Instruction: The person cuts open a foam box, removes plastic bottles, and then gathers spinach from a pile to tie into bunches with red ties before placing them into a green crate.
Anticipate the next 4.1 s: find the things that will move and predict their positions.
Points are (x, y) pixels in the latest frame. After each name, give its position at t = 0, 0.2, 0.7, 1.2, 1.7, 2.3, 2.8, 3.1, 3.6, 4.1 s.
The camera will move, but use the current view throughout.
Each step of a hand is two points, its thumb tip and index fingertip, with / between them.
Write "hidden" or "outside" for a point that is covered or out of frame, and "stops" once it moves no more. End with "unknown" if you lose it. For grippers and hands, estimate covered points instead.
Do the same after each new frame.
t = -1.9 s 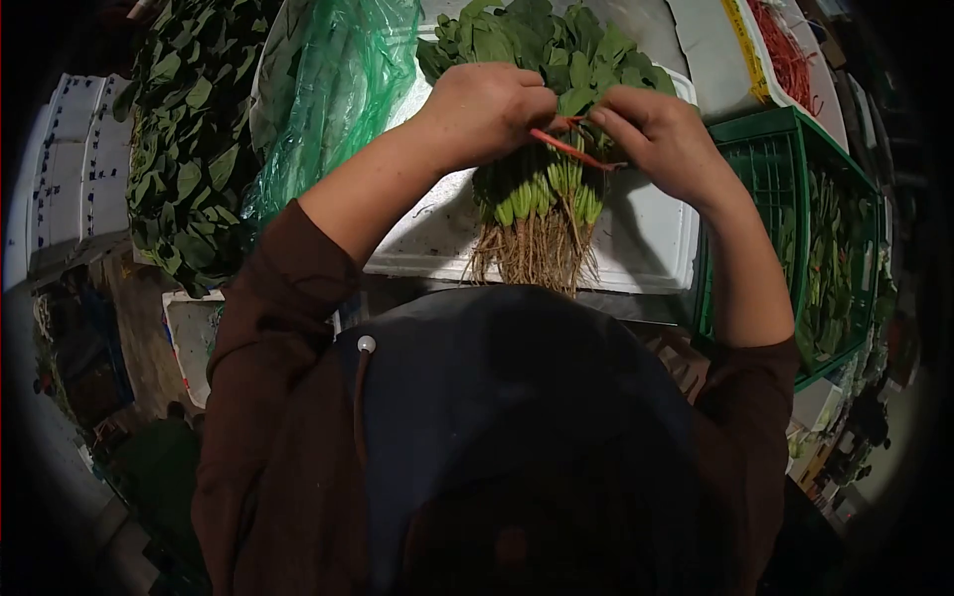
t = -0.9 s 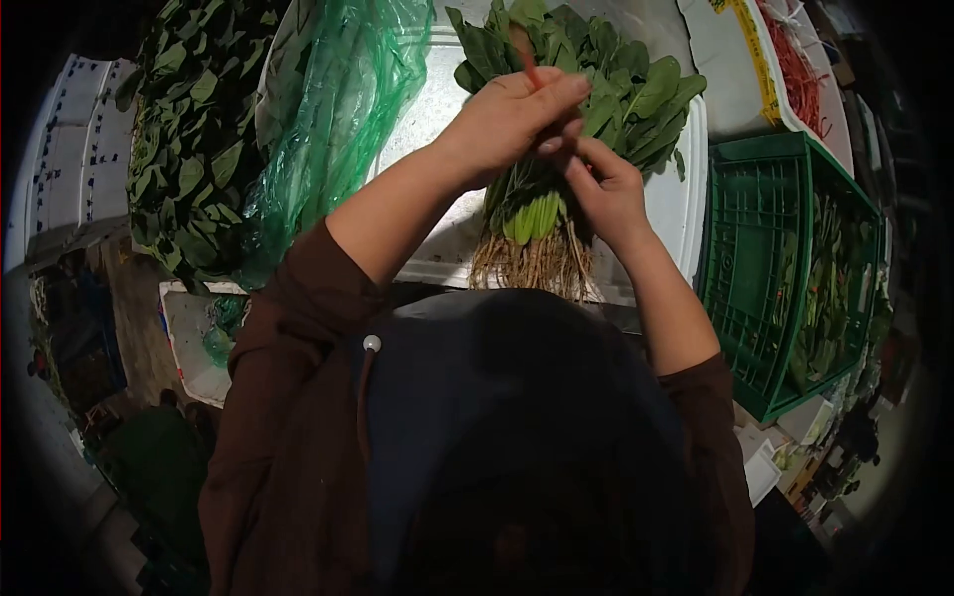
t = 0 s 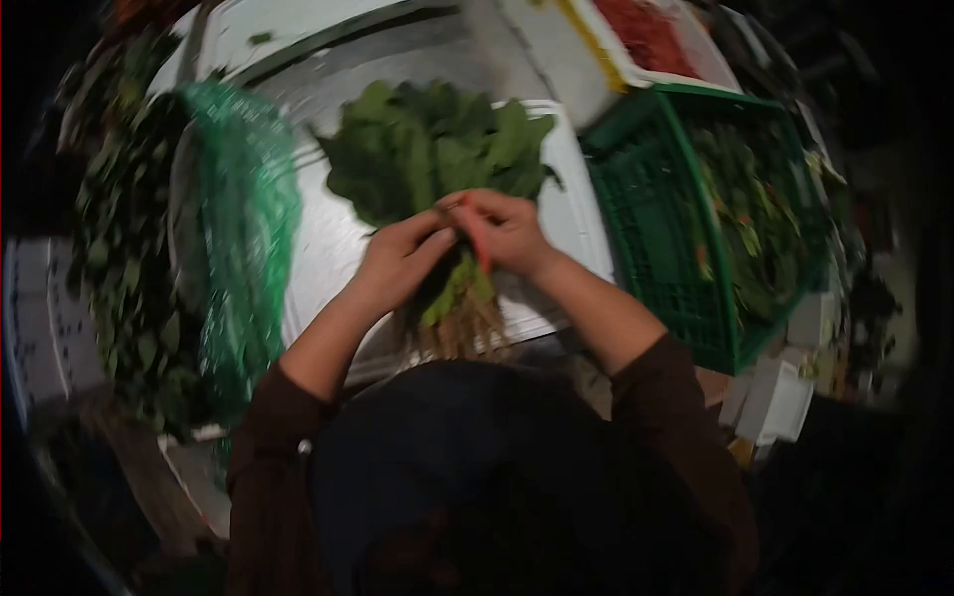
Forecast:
bunch of spinach with roots: (444, 209) (458, 199) (478, 202) (458, 215) (420, 221) (416, 224) (419, 221) (423, 216) (432, 197) (788, 204)
red tie: (465, 223) (441, 221) (457, 226) (453, 242) (435, 265) (434, 241) (429, 247) (431, 240) (427, 243) (830, 213)
left hand: (449, 234)/(450, 234) (435, 239)/(429, 248) (439, 245)/(428, 240) (432, 253)/(428, 244) (422, 243)/(428, 226) (419, 245)/(403, 244) (402, 252)/(386, 266) (385, 252)/(377, 260) (416, 254)/(419, 223) (627, 324)/(629, 221)
right hand: (457, 212)/(447, 204) (454, 216)/(446, 207) (469, 189)/(456, 201) (485, 284)/(467, 273) (450, 224)/(436, 210) (469, 232)/(460, 218) (472, 254)/(478, 245) (485, 245)/(496, 244) (453, 242)/(440, 233) (859, 216)/(846, 184)

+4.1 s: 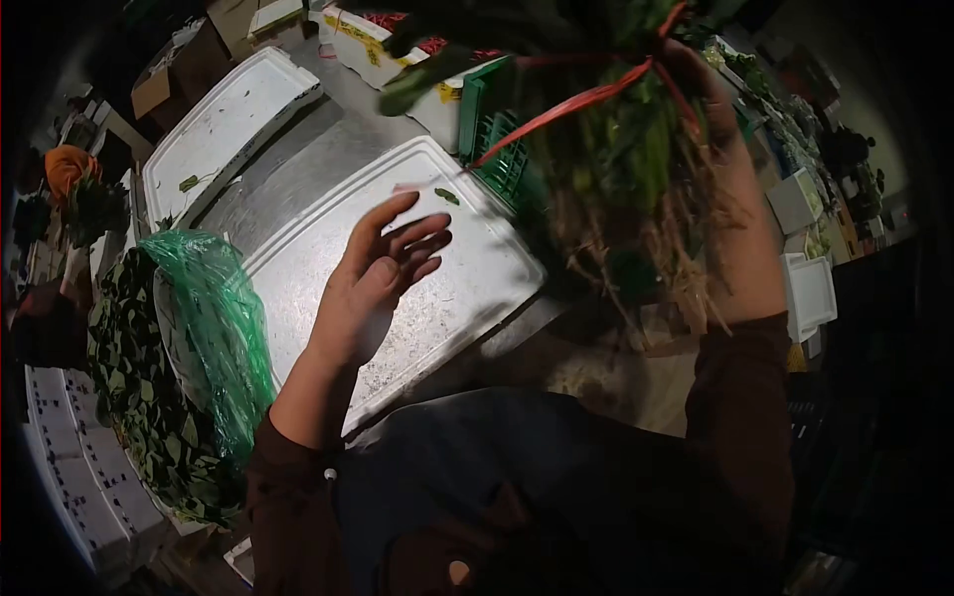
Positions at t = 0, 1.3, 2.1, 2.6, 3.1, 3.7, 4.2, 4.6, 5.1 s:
bunch of spinach with roots: (611, 89) (610, 139) (596, 124) (590, 131) (604, 111) (604, 111) hidden hidden hidden
red tie: (650, 64) (623, 154) (619, 184) hidden hidden hidden hidden hidden hidden
left hand: (385, 262)/(411, 195) (449, 254)/(481, 265) (445, 283)/(470, 288) (436, 300)/(460, 301) (346, 406)/(360, 390) (333, 462)/(348, 451) (326, 446)/(337, 432) (326, 457)/(337, 442) (323, 440)/(337, 427)
right hand: (675, 41)/(647, 27) (650, 187)/(663, 134) (605, 153)/(621, 109) (567, 159)/(565, 119) (483, 48)/(487, 30) (435, 62)/(420, 50) (433, 67)/(441, 67) (436, 36)/(444, 38) (485, 43)/(489, 41)

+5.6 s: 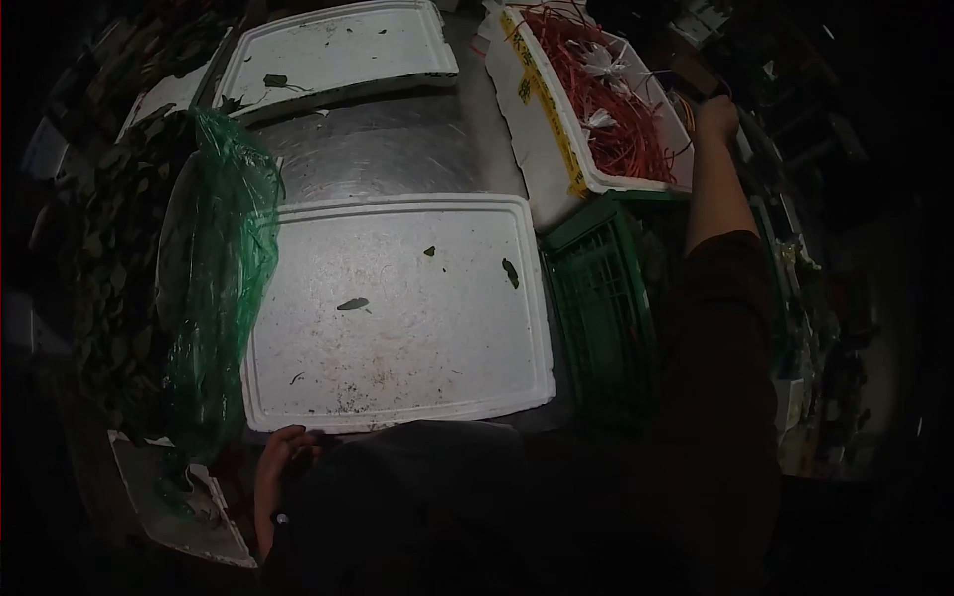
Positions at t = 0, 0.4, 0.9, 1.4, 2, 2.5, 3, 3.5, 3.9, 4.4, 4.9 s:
red tie: (692, 131) (354, 334) (399, 289) (389, 280) stops
bunch of spinach with roots: hidden hidden hidden (112, 412) (116, 371) (112, 384) (108, 416) (118, 403) (124, 398) (119, 420) (118, 424)
left hand: (280, 444)/(295, 429) (303, 402)/(284, 355) (275, 379)/(271, 361) (92, 435)/(93, 423) (89, 392)/(109, 398) (92, 386)/(90, 390) (82, 421)/(92, 404) (85, 426)/(104, 409) (93, 431)/(112, 401) (93, 441)/(99, 413) (100, 441)/(104, 419)
right hand: (712, 93)/(716, 102) (335, 371)/(343, 357) (458, 295)/(472, 300) (148, 256)/(150, 226) (78, 356)/(80, 315) (86, 377)/(79, 340) (106, 431)/(84, 400) (88, 386)/(88, 348) (90, 389)/(87, 349) (97, 414)/(87, 379) (92, 427)/(92, 389)

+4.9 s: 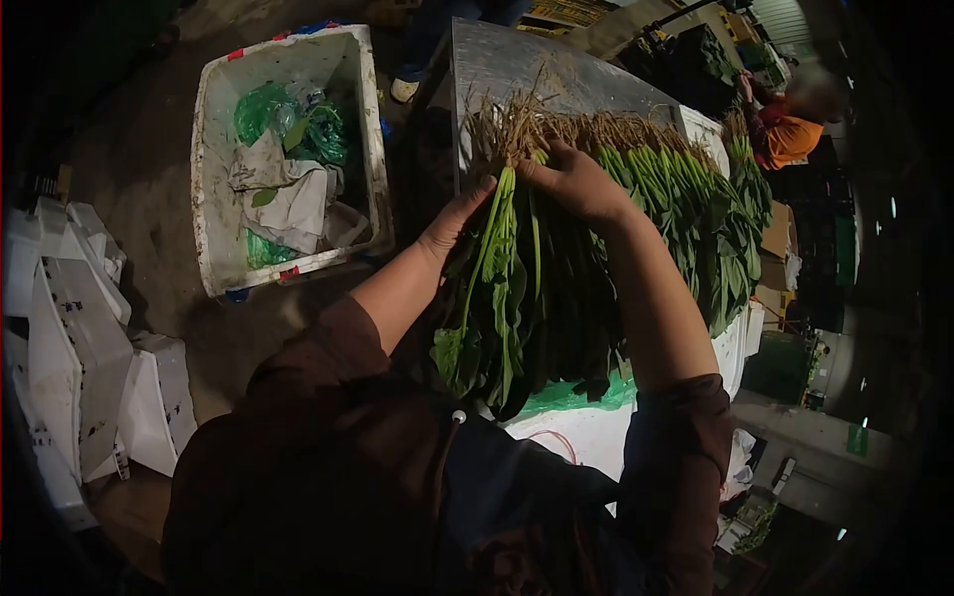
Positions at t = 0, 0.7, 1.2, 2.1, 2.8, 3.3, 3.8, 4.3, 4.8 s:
bunch of spinach with roots: (525, 253) (528, 255) (538, 266) (728, 433) (656, 540) (642, 568) (641, 563) (690, 531) (607, 506)
left hand: (488, 174)/(510, 182) (492, 171)/(517, 190) (539, 222)/(541, 190) (721, 509)/(787, 493) (647, 567)/(692, 527) (630, 587)/(685, 548) (630, 584)/(675, 540) (683, 534)/(729, 530) (588, 510)/(609, 525)
right hand: (514, 162)/(542, 146) (526, 149)/(543, 146) (543, 182)/(557, 143) (741, 497)/(791, 421) (653, 554)/(697, 524) (640, 584)/(679, 561) (639, 583)/(679, 556) (694, 556)/(724, 552) (587, 522)/(605, 529)

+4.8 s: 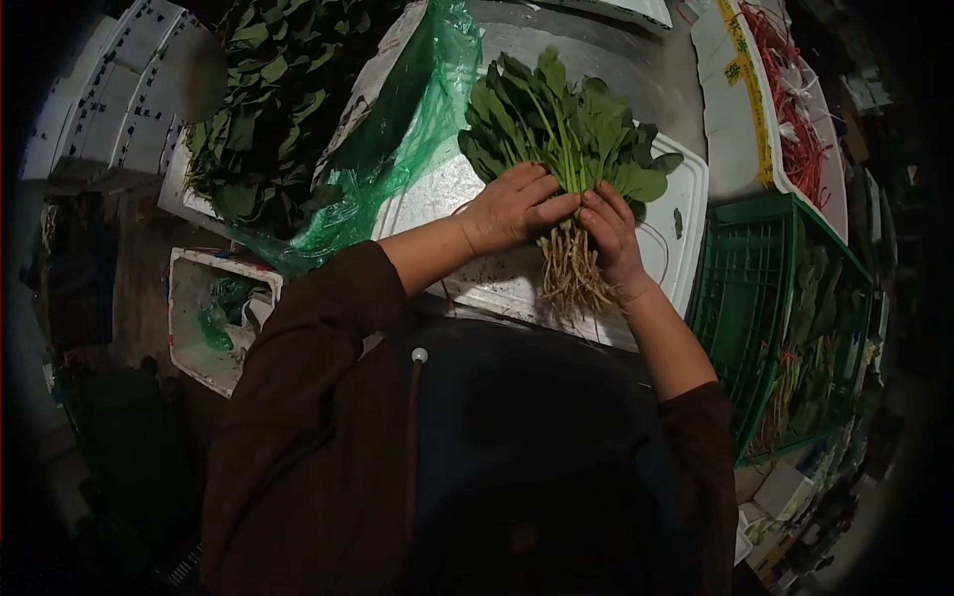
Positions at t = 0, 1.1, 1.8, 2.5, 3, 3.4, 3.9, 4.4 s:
red tie: hidden (546, 204) (556, 215) (490, 188) stops
bunch of spinach with roots: (563, 182) (582, 206) (582, 206) (571, 200) (556, 160) stops
left hand: (549, 215)/(579, 198) (439, 203)/(437, 195) (458, 168)/(442, 145) (554, 215)/(530, 160) (481, 231)/(465, 194) (252, 217)/(273, 205) (154, 182)/(167, 165) (168, 131)/(189, 122)
right hand: (577, 225)/(581, 208) (654, 264)/(661, 263) (692, 275)/(707, 268) (594, 232)/(613, 216) (588, 232)/(600, 207) (434, 120)/(436, 80) (169, 79)/(164, 49) (214, 77)/(228, 35)

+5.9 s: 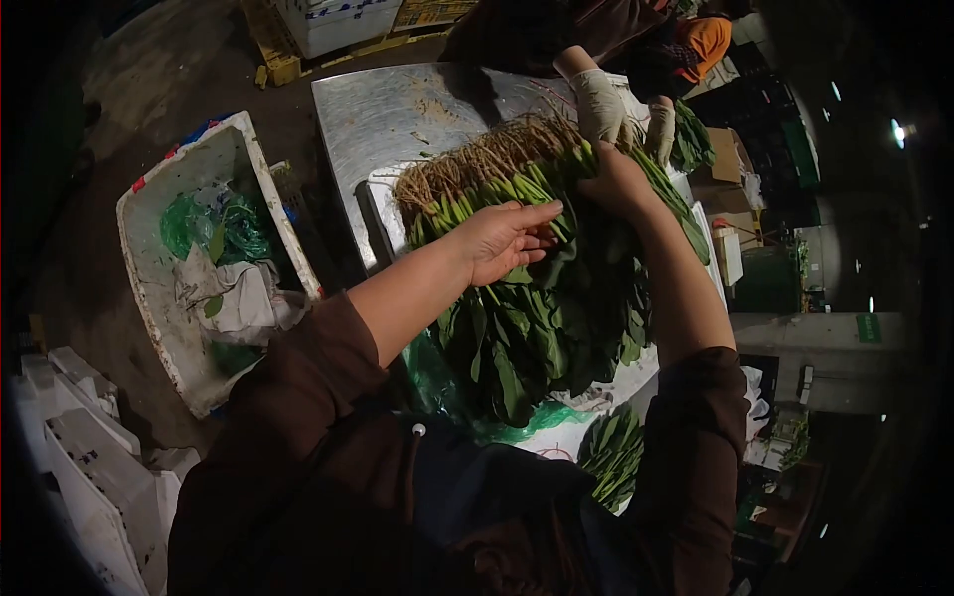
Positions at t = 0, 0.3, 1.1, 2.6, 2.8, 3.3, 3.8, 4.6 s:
bunch of spinach with roots: (584, 231) (563, 243) (558, 258) (536, 306) (561, 312) (673, 415) (703, 516) (613, 516)
left hand: (557, 205)/(545, 216) (549, 208)/(544, 214) (504, 196)/(506, 203) (538, 222)/(548, 219) (575, 299)/(579, 255) (648, 471)/(710, 412) (706, 546)/(754, 535) (604, 515)/(618, 536)
right hand: (580, 184)/(594, 157) (542, 235)/(556, 209) (571, 173)/(604, 139) (515, 340)/(585, 229) (546, 338)/(625, 244) (621, 450)/(721, 386) (698, 501)/(736, 487) (602, 529)/(619, 518)

